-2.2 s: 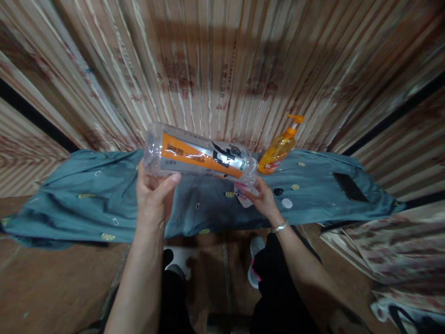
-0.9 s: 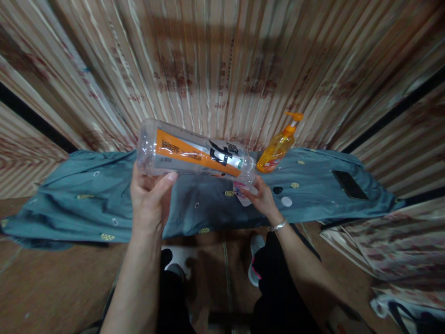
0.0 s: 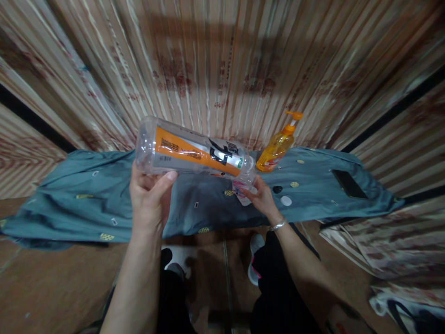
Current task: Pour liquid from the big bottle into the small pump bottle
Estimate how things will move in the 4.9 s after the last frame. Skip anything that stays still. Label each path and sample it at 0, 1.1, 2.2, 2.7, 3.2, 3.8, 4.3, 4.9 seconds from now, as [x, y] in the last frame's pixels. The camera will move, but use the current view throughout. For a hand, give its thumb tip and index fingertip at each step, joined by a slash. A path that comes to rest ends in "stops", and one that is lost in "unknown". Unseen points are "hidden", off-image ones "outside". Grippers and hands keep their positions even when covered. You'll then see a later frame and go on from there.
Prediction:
left hand: [179, 171]/[159, 159] [179, 170]/[159, 156] [181, 169]/[159, 158] [180, 170]/[159, 158] [180, 170]/[159, 158] [180, 169]/[159, 158] [183, 170]/[160, 156] [188, 168]/[162, 153]

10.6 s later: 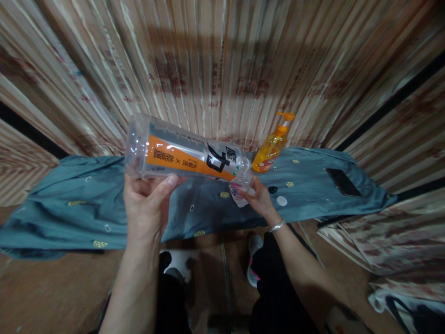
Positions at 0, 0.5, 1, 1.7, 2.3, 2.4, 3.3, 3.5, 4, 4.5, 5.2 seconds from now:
big clear plastic bottle with orange label: [186, 153] [186, 153] [186, 152] [186, 152] [184, 150] [184, 149] [187, 148] [188, 148] [190, 146] stops
left hand: [182, 173]/[153, 158] [182, 173]/[153, 160] [181, 173]/[152, 157] [180, 175]/[151, 157] [179, 173]/[150, 151] [178, 174]/[147, 150] [184, 173]/[151, 148] [185, 172]/[155, 148] [184, 170]/[159, 164] [186, 170]/[159, 158] [185, 173]/[157, 164]

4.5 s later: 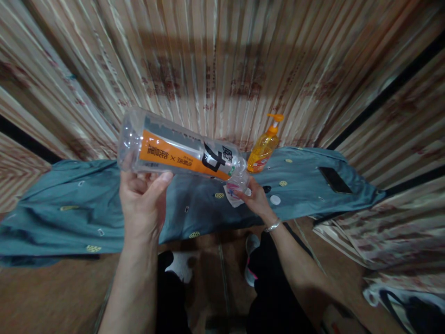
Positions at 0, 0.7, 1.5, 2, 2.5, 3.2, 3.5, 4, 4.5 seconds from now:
left hand: [176, 172]/[150, 161] [175, 175]/[148, 167] [173, 175]/[151, 166] [173, 177]/[148, 155] [175, 176]/[147, 156] [173, 176]/[153, 176] [173, 175]/[153, 180] [172, 169]/[152, 172] [176, 166]/[153, 171]

